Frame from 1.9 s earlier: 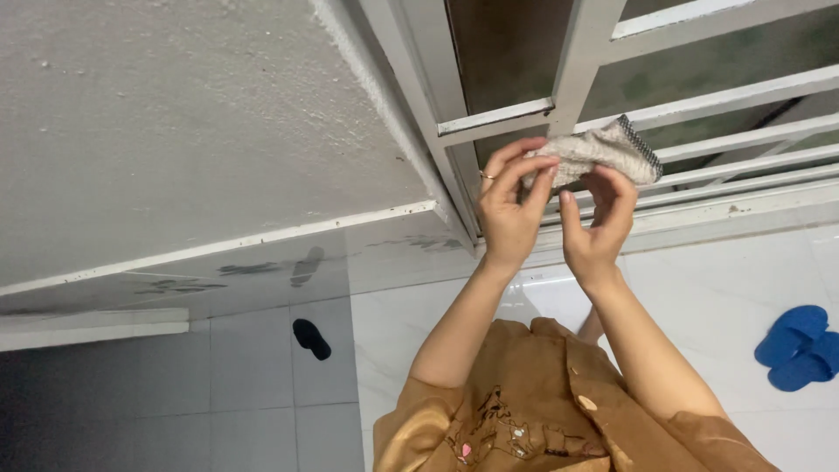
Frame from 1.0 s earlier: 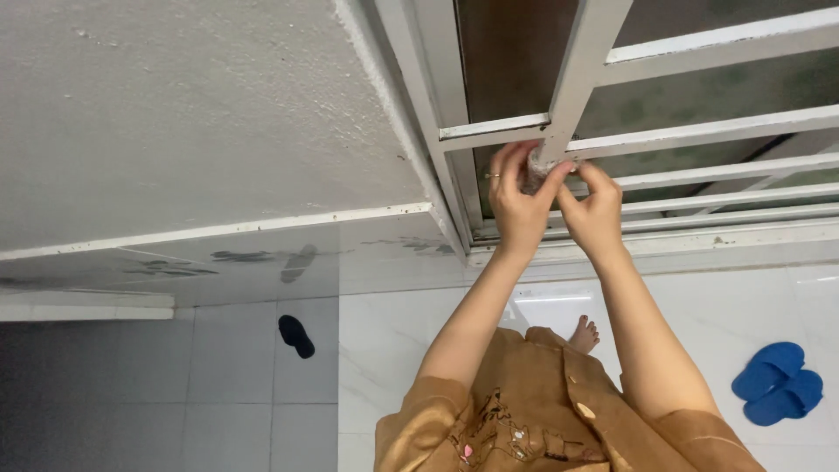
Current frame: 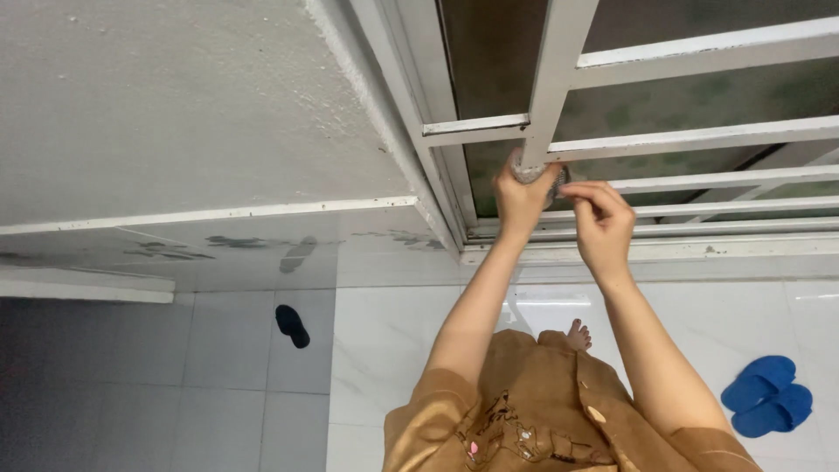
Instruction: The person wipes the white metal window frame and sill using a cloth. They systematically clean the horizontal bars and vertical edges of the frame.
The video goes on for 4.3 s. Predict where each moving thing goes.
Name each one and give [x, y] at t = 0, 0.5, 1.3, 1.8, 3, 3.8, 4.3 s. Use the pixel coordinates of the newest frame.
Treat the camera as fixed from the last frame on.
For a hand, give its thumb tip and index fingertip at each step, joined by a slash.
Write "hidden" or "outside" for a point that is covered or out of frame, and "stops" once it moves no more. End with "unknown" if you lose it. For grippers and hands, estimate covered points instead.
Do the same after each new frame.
light grey cloth with checkered trim: [535, 174] [554, 195] [547, 212] [613, 192] [657, 192] [660, 226] [656, 224]
left hand: [560, 165]/[541, 160] [579, 175]/[558, 174] [530, 200]/[533, 195] [606, 184]/[592, 170] [649, 171]/[650, 174] [696, 221]/[690, 168] [642, 258]/[620, 217]
right hand: [579, 194]/[561, 192] [585, 178]/[579, 177] [596, 182]/[591, 170] [621, 217]/[633, 182] [694, 206]/[690, 189] [686, 215]/[683, 143] [617, 200]/[617, 184]

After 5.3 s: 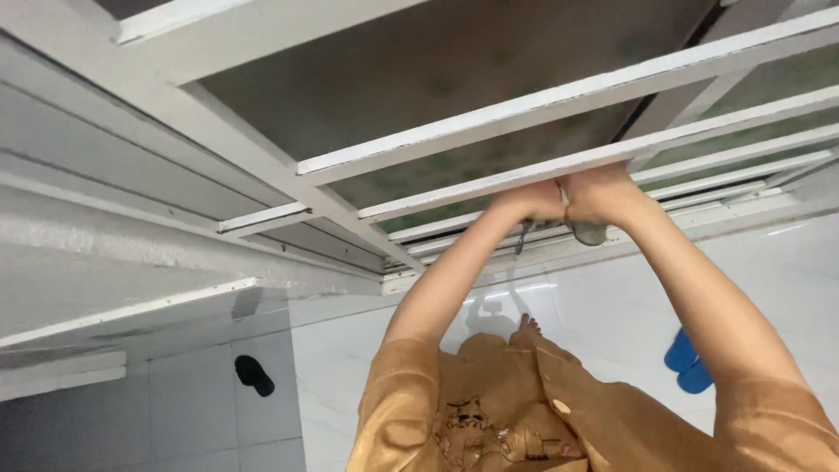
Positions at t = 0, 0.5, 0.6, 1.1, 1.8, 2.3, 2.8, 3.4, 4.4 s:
light grey cloth with checkered trim: [577, 226] [595, 211] [631, 207] [627, 203] [720, 186] [701, 196] [747, 184] outside outside
left hand: [566, 223]/[551, 198] [598, 264]/[583, 240] [618, 256]/[602, 234] [608, 225]/[604, 193] [650, 220]/[656, 211] [682, 207]/[704, 159] [743, 187]/[725, 147] [837, 148]/outside outside
right hand: [557, 207]/[570, 191] [593, 200]/[599, 176] [638, 217]/[644, 193] [627, 209]/[637, 187] [734, 197]/[738, 204] [671, 222]/[666, 226] [740, 204]/[734, 199] outside outside

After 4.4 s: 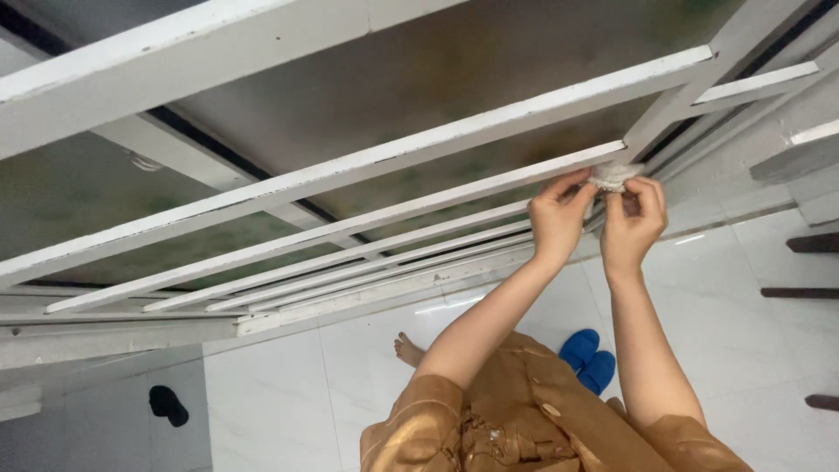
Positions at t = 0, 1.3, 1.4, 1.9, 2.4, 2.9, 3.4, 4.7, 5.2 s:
light grey cloth with checkered trim: [612, 177] [593, 174] [548, 179] [434, 203] [439, 199] [457, 182] [465, 182] [517, 166] [639, 141]
left hand: [594, 185]/[590, 172] [495, 230]/[534, 215] [476, 220]/[489, 212] [399, 234]/[387, 227] [406, 234]/[407, 215] [439, 226]/[417, 184] [456, 239]/[428, 187] [498, 223]/[493, 177] [609, 199]/[599, 168]
right hand: [615, 188]/[621, 186] [570, 191]/[569, 178] [516, 202]/[517, 186] [432, 225]/[435, 214] [435, 230]/[431, 228] [456, 187]/[481, 148] [484, 176]/[512, 139] [547, 136]/[596, 91] [690, 152]/[708, 140]

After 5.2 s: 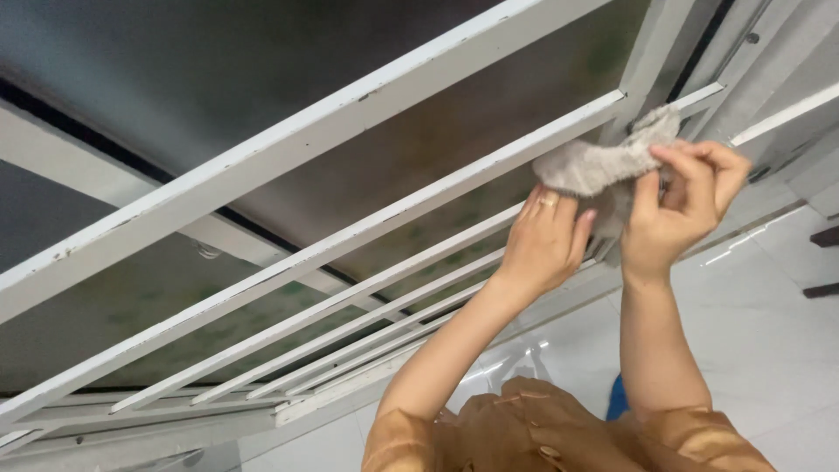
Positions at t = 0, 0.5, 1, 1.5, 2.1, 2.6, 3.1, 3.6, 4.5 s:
light grey cloth with checkered trim: [603, 163] [595, 152] [584, 157] [579, 170] [588, 140] [593, 145] [598, 148] [597, 149] [586, 158]
left hand: [594, 214]/[579, 191] [593, 197]/[591, 189] [564, 216]/[567, 190] [570, 214]/[554, 213] [605, 138]/[567, 110] [579, 136]/[592, 116] [593, 132]/[588, 118] [587, 135]/[588, 118] [582, 156]/[581, 144]
right hand: [647, 162]/[654, 149] [603, 168]/[619, 119] [600, 154]/[623, 104] [609, 160]/[632, 108] [618, 129]/[647, 125] [627, 120]/[658, 113] [623, 119]/[673, 95] [619, 132]/[662, 104] [612, 143]/[621, 150]

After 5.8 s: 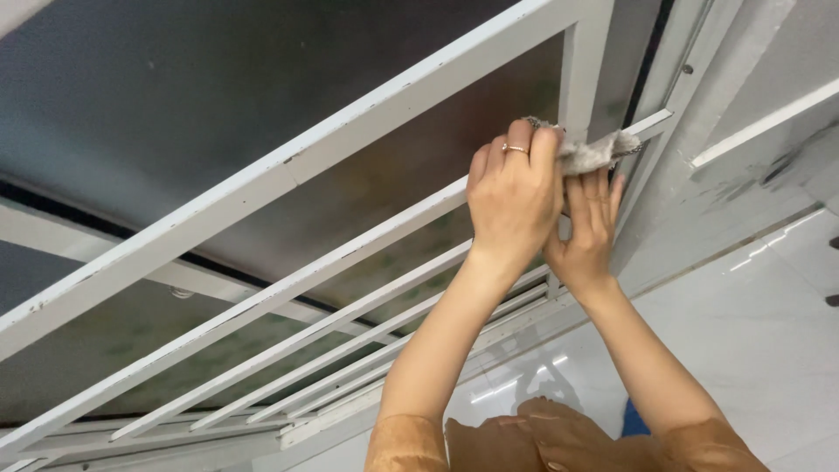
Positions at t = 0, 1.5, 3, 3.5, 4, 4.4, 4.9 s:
light grey cloth with checkered trim: [577, 155] [578, 154] [559, 167] [540, 155] [522, 149] [524, 157] [503, 162]
left hand: [561, 140]/[544, 146] [548, 157]/[546, 138] [528, 144]/[532, 122] [490, 170]/[515, 144] [496, 164]/[505, 160] [488, 171]/[498, 195] [463, 176]/[474, 151]
right hand: [552, 205]/[566, 171] [573, 197]/[571, 176] [565, 198]/[571, 168] [551, 181]/[553, 161] [566, 162]/[529, 117] [571, 163]/[546, 139] [546, 179]/[514, 141]

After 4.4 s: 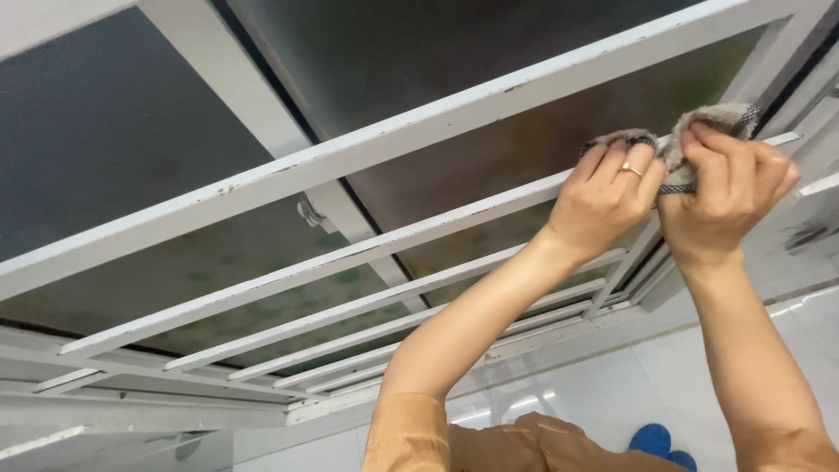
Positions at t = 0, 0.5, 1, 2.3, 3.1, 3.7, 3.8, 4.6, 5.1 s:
light grey cloth with checkered trim: [671, 152] [640, 156] [619, 161] [544, 186] [468, 212] [583, 179] [526, 195] [670, 145] [488, 208]
left hand: [650, 154]/[641, 184] [602, 162]/[618, 140] [588, 170]/[604, 147] [513, 196]/[533, 180] [447, 231]/[458, 220] [564, 200]/[577, 176] [511, 220]/[519, 201] [661, 166]/[656, 150] [477, 233]/[480, 216]
right hand: [706, 169]/[687, 141] [672, 182]/[651, 139] [660, 181]/[627, 141] [580, 197]/[551, 182] [487, 222]/[466, 212] [603, 182]/[589, 166] [563, 208]/[539, 193] [678, 157]/[677, 146] [520, 218]/[497, 198]

